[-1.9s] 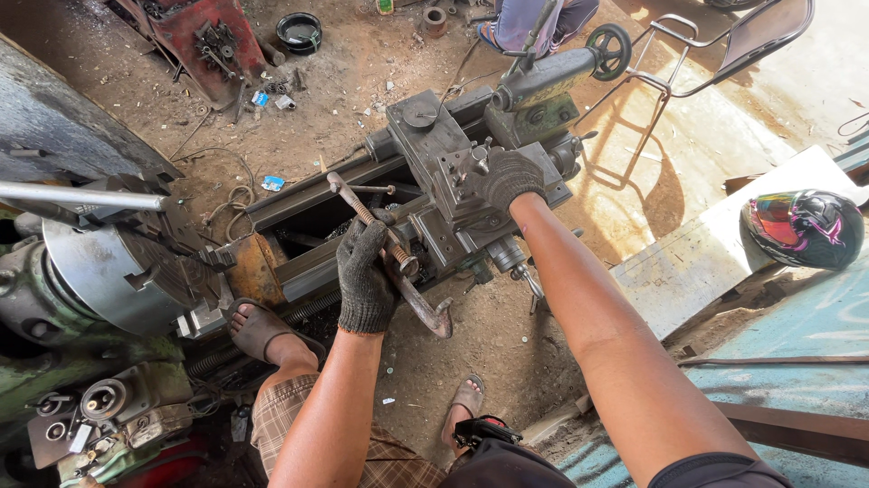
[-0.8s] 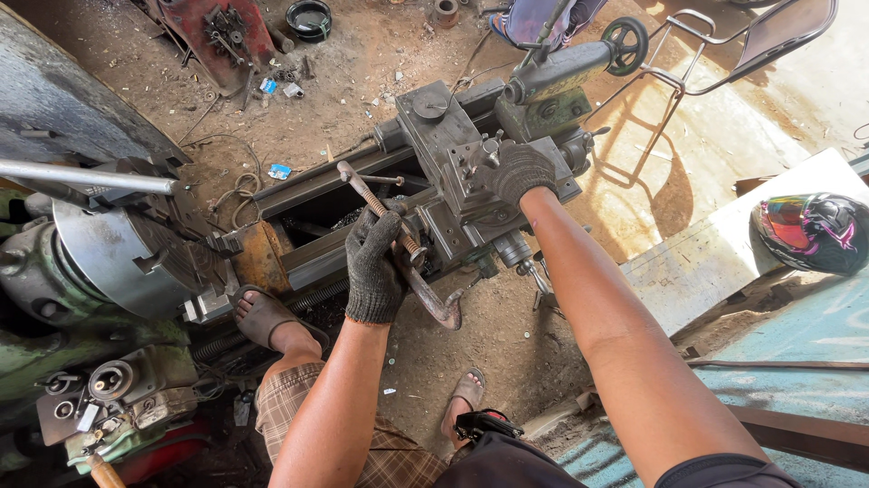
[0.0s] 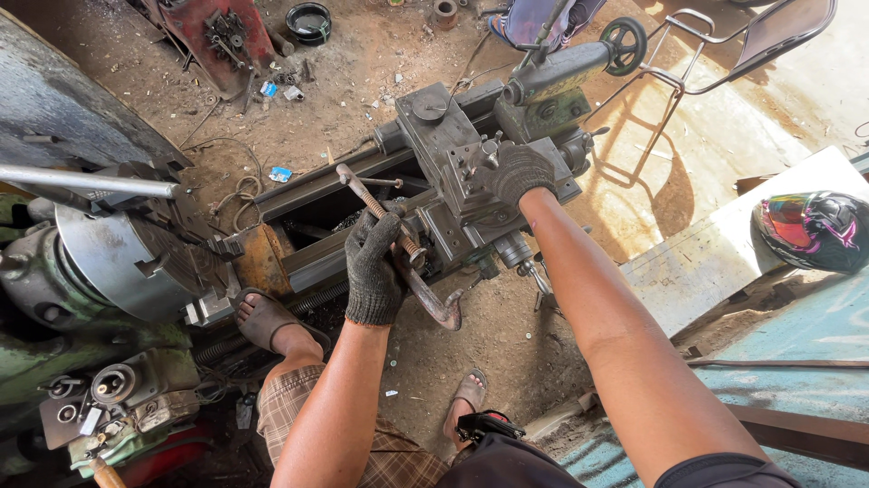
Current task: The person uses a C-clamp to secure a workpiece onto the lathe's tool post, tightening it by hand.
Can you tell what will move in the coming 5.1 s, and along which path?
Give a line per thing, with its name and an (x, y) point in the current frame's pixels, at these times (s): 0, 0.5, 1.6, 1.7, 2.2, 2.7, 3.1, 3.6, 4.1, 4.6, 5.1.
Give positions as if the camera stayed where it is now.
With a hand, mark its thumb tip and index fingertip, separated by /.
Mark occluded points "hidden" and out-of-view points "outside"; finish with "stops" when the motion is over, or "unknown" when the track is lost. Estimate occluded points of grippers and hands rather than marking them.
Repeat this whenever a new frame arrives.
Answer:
left hand: (396, 217)/(403, 210) (397, 217)/(404, 212) (397, 217)/(403, 212) (397, 218)/(402, 213) (397, 217)/(402, 211) (397, 218)/(402, 211) (397, 219)/(404, 211) (399, 220)/(405, 211) (394, 220)/(400, 211) (399, 222)/(399, 209) (381, 213)/(384, 205)

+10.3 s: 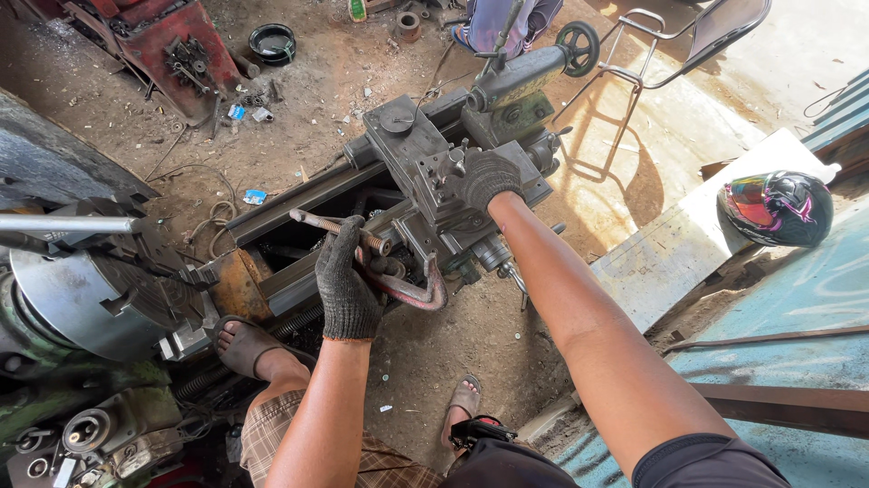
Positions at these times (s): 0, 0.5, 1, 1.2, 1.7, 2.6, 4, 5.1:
rusty metal C-clamp: (373, 268) (371, 252) (351, 274) (363, 261) (351, 243) stops
left hand: (356, 223)/(359, 221) (323, 222)/(341, 229) (326, 237)/(361, 236) (337, 233)/(375, 244) (318, 230)/(363, 239) (315, 229)/(357, 260) (316, 221)/(356, 250) (313, 228)/(357, 248)

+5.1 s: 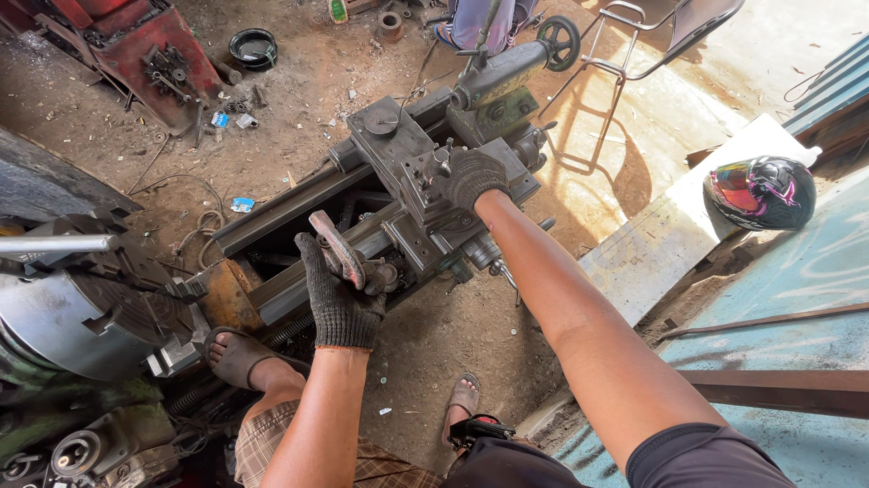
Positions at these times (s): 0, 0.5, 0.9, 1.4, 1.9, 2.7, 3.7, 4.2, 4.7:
rusty metal C-clamp: (338, 252) (338, 252) (342, 257) (339, 279) (302, 301) (342, 274) (363, 261) (375, 270) (377, 273)
left hand: (296, 235)/(342, 254) (301, 236)/(344, 246) (293, 231)/(340, 251) (317, 238)/(348, 239) (271, 268)/(312, 262) (312, 229)/(322, 242) (393, 251)/(374, 252) (399, 262)/(381, 265) (399, 271)/(382, 266)

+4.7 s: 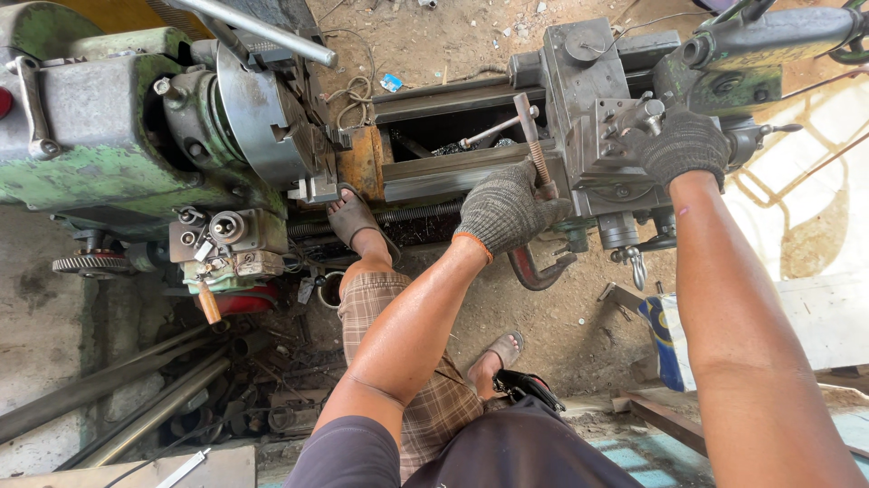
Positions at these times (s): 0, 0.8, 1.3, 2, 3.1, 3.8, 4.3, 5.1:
left hand: (565, 208)/(546, 196) (539, 202)/(526, 185) (538, 206)/(527, 189) (543, 211)/(530, 191) (546, 213)/(532, 192) (546, 217)/(532, 196) (545, 213)/(532, 193) (544, 209)/(534, 191)
right hand: (629, 131)/(666, 130) (625, 135)/(665, 126) (628, 133)/(664, 131) (561, 119)/(563, 111) (621, 148)/(671, 129) (649, 140)/(664, 141) (639, 119)/(681, 117) (603, 145)/(692, 80)

